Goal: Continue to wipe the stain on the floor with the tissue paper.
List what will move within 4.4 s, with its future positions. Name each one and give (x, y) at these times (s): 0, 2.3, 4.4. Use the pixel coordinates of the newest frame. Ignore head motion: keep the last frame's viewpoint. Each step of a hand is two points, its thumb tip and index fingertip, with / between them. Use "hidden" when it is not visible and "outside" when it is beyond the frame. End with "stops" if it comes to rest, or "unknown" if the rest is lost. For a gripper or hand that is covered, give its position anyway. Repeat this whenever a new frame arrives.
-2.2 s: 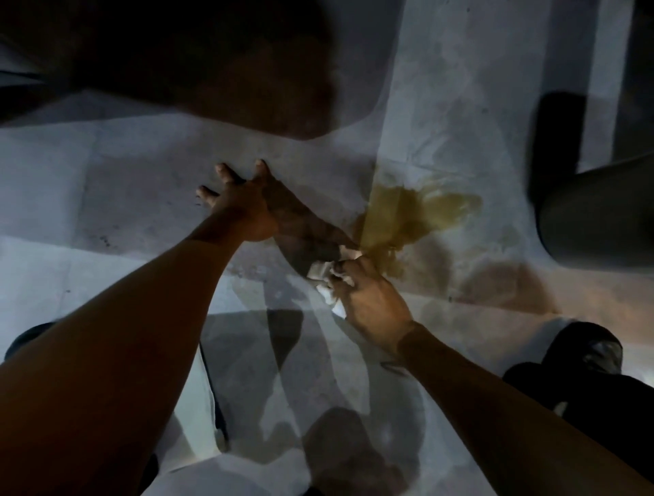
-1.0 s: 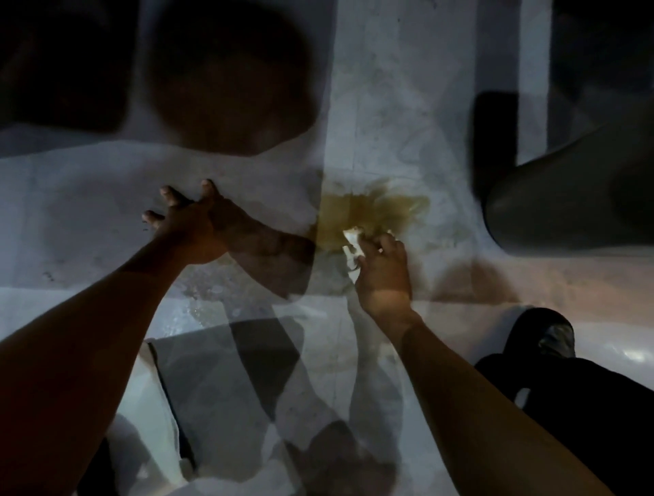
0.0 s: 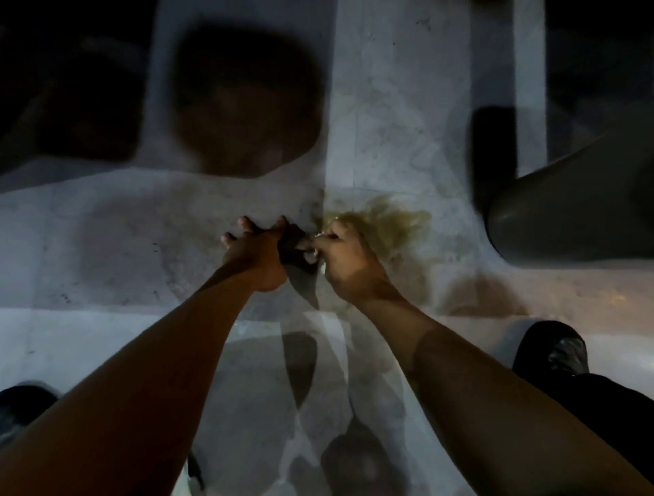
crumpled stained tissue wad: (315, 251) (311, 231) (411, 228)
right hand: (328, 256)/(317, 252) (319, 243)/(309, 239) (400, 251)/(399, 244)

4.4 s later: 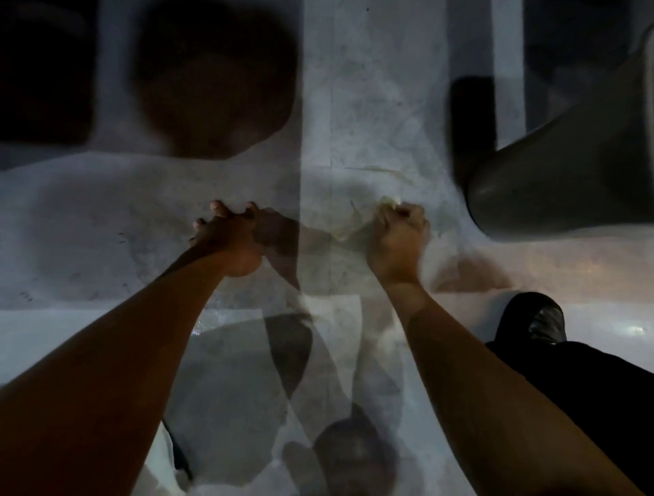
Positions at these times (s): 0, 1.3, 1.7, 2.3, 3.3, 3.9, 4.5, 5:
crumpled stained tissue wad: (391, 207) (416, 175) (320, 240) (352, 335) (246, 253) (176, 292) (143, 304) (145, 304)
left hand: (252, 246)/(248, 204) (256, 246)/(248, 200) (255, 249)/(251, 200) (238, 311)/(229, 262) (168, 321)/(181, 293) (128, 302)/(131, 275) (99, 291)/(67, 265) (91, 293)/(55, 260)
right hand: (381, 231)/(380, 224) (413, 183)/(413, 175) (313, 260)/(318, 258) (355, 359)/(353, 358) (246, 267)/(244, 249) (161, 308)/(172, 297) (138, 320)/(140, 304) (130, 317)/(142, 310)

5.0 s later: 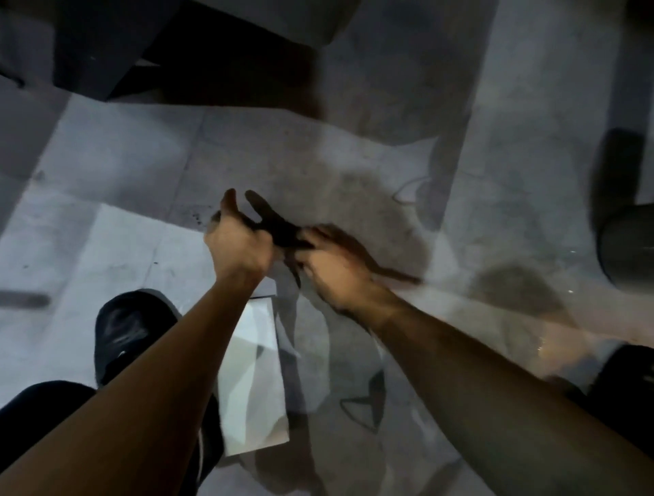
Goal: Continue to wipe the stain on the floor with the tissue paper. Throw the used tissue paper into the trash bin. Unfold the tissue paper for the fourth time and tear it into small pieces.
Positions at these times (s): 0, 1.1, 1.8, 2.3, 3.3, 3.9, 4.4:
crumpled stained tissue wad: (298, 251) (380, 308) outside hidden hidden hidden hidden
folded white tissue stack: (251, 376) (251, 376) (251, 376) (251, 376) (238, 357) outside hidden
left hand: (255, 228)/(232, 190) (364, 271)/(366, 251) outside (393, 289)/(393, 264) (251, 374)/(235, 373) (308, 461)/(315, 314) unknown
right hand: (290, 258)/(289, 256) (384, 319)/(379, 309) outside (423, 339)/(440, 261) (262, 389)/(273, 382) (385, 444)/(400, 409) unknown

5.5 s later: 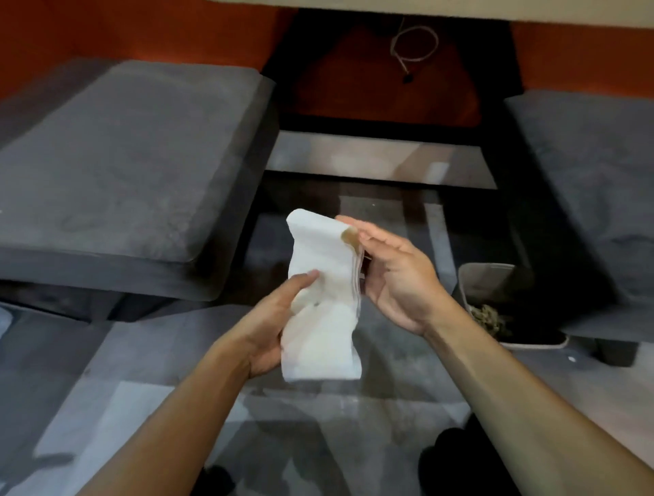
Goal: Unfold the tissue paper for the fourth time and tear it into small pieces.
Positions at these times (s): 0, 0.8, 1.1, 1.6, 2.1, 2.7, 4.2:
folded white tissue stack: (323, 297) (306, 225) (296, 252) (264, 271) (320, 392) (347, 432) (234, 365)
small white tissue piece: hidden hidden hidden (393, 296) (347, 447) (370, 346) (410, 391)
left hand: (326, 284)/(337, 286) (271, 198)/(331, 224) (296, 244)/(303, 243) (214, 281)/(268, 265) (242, 367)/(309, 333) (346, 378)/(386, 369) (162, 339)/(215, 291)
right hand: (359, 233)/(338, 221) (329, 231)/(329, 221) (354, 244)/(368, 210) (404, 291)/(399, 279) (351, 377)/(324, 367) (333, 343)/(324, 364) (367, 374)/(382, 360)

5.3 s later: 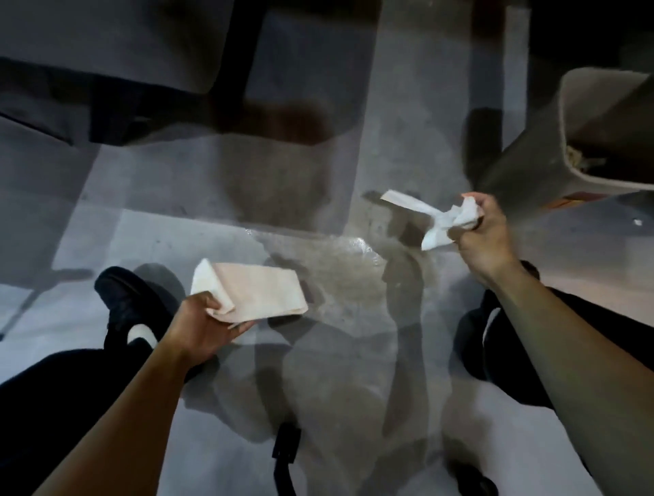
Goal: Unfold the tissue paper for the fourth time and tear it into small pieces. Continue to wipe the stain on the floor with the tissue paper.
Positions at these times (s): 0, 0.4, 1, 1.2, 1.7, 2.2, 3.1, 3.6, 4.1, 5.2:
folded white tissue stack: (251, 290) (255, 316) (263, 299) stops
small white tissue piece: (445, 219) (426, 246) (394, 268) (423, 250) (385, 246) (339, 214) (245, 213) (285, 239) (245, 223) (296, 170)
left hand: (221, 312)/(233, 288) (228, 292)/(202, 272) (358, 255)/(362, 242) (359, 255)/(363, 247) (373, 266)/(385, 238) (332, 224)/(333, 209) (235, 222)/(239, 220) (300, 259)/(284, 242) (274, 233)/(249, 223) (326, 186)/(302, 172)
right hand: (450, 238)/(463, 201) (412, 266)/(426, 265) (387, 283)/(383, 269) (429, 260)/(430, 249) (394, 264)/(397, 239) (402, 258)/(402, 256) (390, 261)/(392, 268) (387, 258)/(393, 266) (390, 258)/(394, 267) (395, 243)/(395, 253)

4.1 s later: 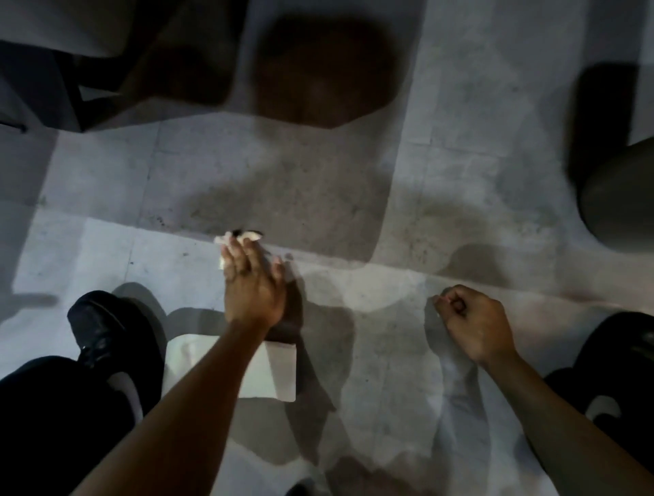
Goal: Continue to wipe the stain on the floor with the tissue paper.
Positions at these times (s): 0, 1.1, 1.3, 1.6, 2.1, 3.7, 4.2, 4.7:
small white tissue piece: (237, 243) (307, 168) (404, 256) (233, 261) (446, 319) (466, 248) (385, 236) (326, 156)
left hand: (275, 258)/(245, 241) (349, 193)/(317, 170) (421, 300)/(414, 260) (252, 291)/(235, 269) (453, 368)/(460, 327) (385, 194)/(392, 199) (299, 200)/(288, 188) (307, 193)/(303, 195)
right hand: (438, 298)/(444, 312) (448, 280)/(446, 297) (484, 278)/(476, 286) (441, 293)/(439, 302) (503, 313)/(508, 291) (465, 277)/(456, 256) (376, 260)/(371, 250) (325, 173)/(324, 163)

